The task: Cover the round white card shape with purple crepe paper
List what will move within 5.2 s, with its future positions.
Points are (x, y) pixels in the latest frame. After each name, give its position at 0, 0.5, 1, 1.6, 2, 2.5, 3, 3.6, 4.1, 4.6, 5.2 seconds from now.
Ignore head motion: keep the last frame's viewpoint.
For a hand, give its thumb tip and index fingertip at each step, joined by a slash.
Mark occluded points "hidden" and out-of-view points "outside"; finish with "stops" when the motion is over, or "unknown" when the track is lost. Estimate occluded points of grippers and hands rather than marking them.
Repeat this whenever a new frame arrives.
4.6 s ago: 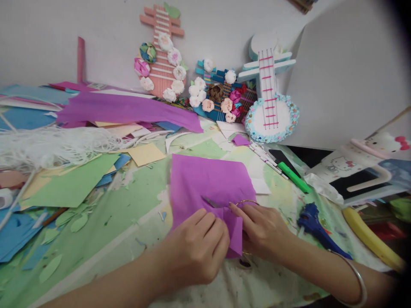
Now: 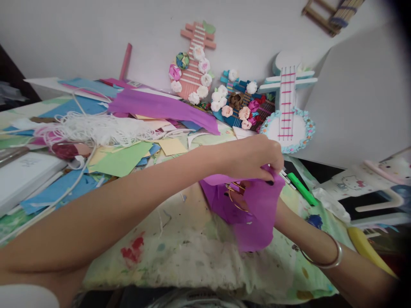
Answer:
white card shape covered in purple crepe paper: (226, 204) (226, 204) (226, 204) (226, 204) (226, 204) (226, 204) (226, 204) (226, 204) (226, 204) (242, 194) (267, 182)
purple crepe paper offcut strip: (260, 205) (264, 199) (274, 177) (252, 146) (209, 124) (204, 118) (205, 115) (192, 107) (133, 124) (138, 130) (138, 130)
gold-handled scissors: hidden hidden (226, 183) (219, 167) (220, 164) (207, 161) (203, 162) (201, 157) (256, 166) (265, 171) (287, 180)
left hand: (270, 177)/(270, 184) (270, 170)/(274, 179) (283, 167)/(285, 176) (274, 142)/(273, 146) (241, 105)/(242, 105) (232, 91)/(232, 90) (228, 86)/(231, 86) (208, 79)/(207, 77) (128, 100)/(121, 97) (192, 183)/(183, 194) (207, 156)/(203, 152)

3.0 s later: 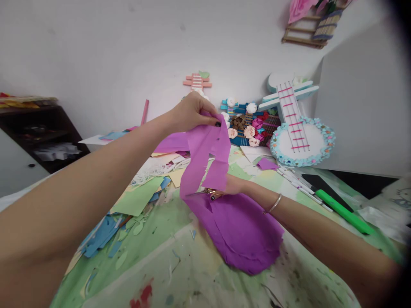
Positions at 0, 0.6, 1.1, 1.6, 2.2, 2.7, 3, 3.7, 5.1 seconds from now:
white card shape covered in purple crepe paper: (241, 229) (241, 229) (241, 229) (244, 227) (252, 219) (243, 234) (244, 278) (243, 285) (252, 286)
purple crepe paper offcut strip: (204, 147) (193, 141) (147, 162) (151, 167) stops
gold-handled scissors: (207, 192) (205, 188) (271, 187) (279, 193) (299, 206) stops
left hand: (217, 122)/(220, 121) (201, 118)/(201, 116) (142, 145)/(138, 143) (198, 217)/(191, 229) (208, 188)/(205, 184) (212, 182)/(208, 185) (225, 204)/(228, 200) (226, 210)/(235, 209) (229, 214)/(234, 211)
right hand: (210, 199)/(205, 192) (210, 195)/(206, 189) (277, 192)/(272, 186) (238, 193)/(234, 185) (243, 185)/(245, 181) (253, 195)/(259, 194) (248, 219)/(240, 209) (241, 217)/(236, 213) (247, 208)/(243, 202)

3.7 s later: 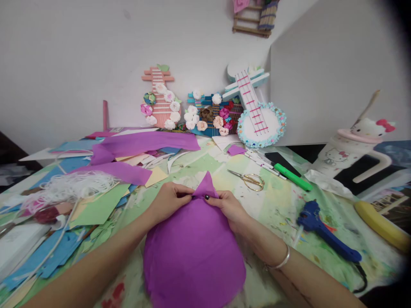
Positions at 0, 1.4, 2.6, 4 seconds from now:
left hand: (192, 197)/(201, 194) (194, 200)/(200, 196) (200, 214)/(209, 212) (188, 207)/(197, 204)
right hand: (203, 200)/(201, 198) (207, 191)/(204, 187) (208, 199)/(205, 199) (206, 206)/(206, 202)

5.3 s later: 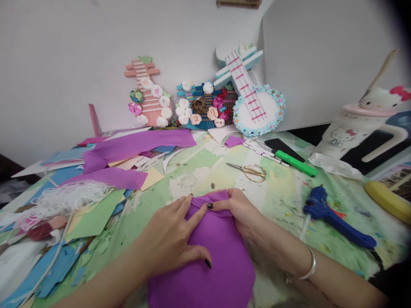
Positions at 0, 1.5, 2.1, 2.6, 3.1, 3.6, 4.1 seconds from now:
blue hot glue gun: (329, 214) (329, 214) (329, 214) (323, 209) (350, 224) (245, 218) (239, 217)
left hand: (212, 260)/(206, 205) (216, 213)/(232, 207) (216, 214)/(227, 214) (215, 214)/(224, 213) (217, 214)/(229, 205) (217, 215)/(233, 198) (216, 216)/(233, 201)
right hand: (211, 210)/(209, 199) (229, 213)/(218, 181) (295, 207)/(291, 189) (327, 217)/(328, 209) (312, 242)/(306, 229) (239, 230)/(240, 223) (235, 226)/(243, 230)

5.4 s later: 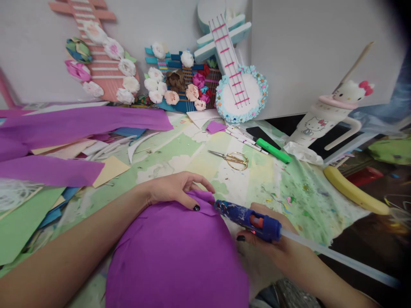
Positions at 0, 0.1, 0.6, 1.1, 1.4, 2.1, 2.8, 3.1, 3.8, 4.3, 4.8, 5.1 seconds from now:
white card shape covered in purple crepe paper: (177, 258) (177, 259) (177, 258) (176, 257) (176, 256) (174, 257) (173, 258) (172, 262) (162, 267) (160, 272) (158, 275) (163, 267)
blue hot glue gun: (250, 221) (255, 220) (253, 226) (252, 228) (274, 239) (298, 192) stops
left hand: (201, 211)/(215, 195) (201, 211)/(214, 196) (200, 210)/(215, 194) (201, 210)/(215, 193) (201, 211)/(212, 196) (197, 206)/(186, 214) (195, 205)/(179, 211) (194, 206)/(179, 212) (179, 216)/(176, 212) (190, 201)/(189, 206) (196, 212)/(179, 215) (193, 213)/(180, 214)
right hand: (243, 228)/(249, 234) (245, 227)/(253, 235) (244, 233)/(256, 241) (247, 232)/(257, 242) (272, 240)/(272, 230) (290, 188)/(282, 180) (203, 189)/(214, 201) (201, 194)/(210, 208) (198, 213)/(194, 217) (198, 230)/(189, 211) (205, 252)/(191, 223) (214, 268)/(196, 245)

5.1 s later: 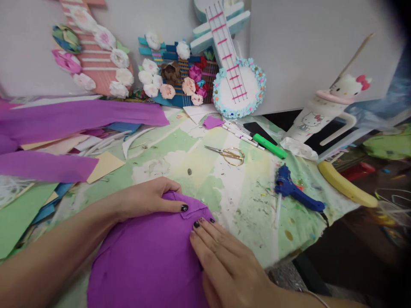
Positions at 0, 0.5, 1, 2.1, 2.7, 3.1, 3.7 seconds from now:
white card shape covered in purple crepe paper: (157, 258) (163, 253) (176, 236) (177, 242) (174, 245) stops
blue hot glue gun: (293, 188) (293, 188) (293, 188) (292, 188) (211, 199) (210, 201) (214, 203)
left hand: (188, 207)/(175, 208) (186, 201)/(174, 203) (182, 181)/(173, 187) (171, 191)/(182, 192) (171, 187)/(180, 192) (171, 190)/(180, 196) (171, 191)/(182, 197)
right hand: (208, 259)/(190, 237) (216, 246)/(199, 219) (295, 197)/(301, 185) (277, 204)/(279, 188) (211, 210)/(211, 216) (209, 212)/(210, 219) (213, 215)/(213, 220)

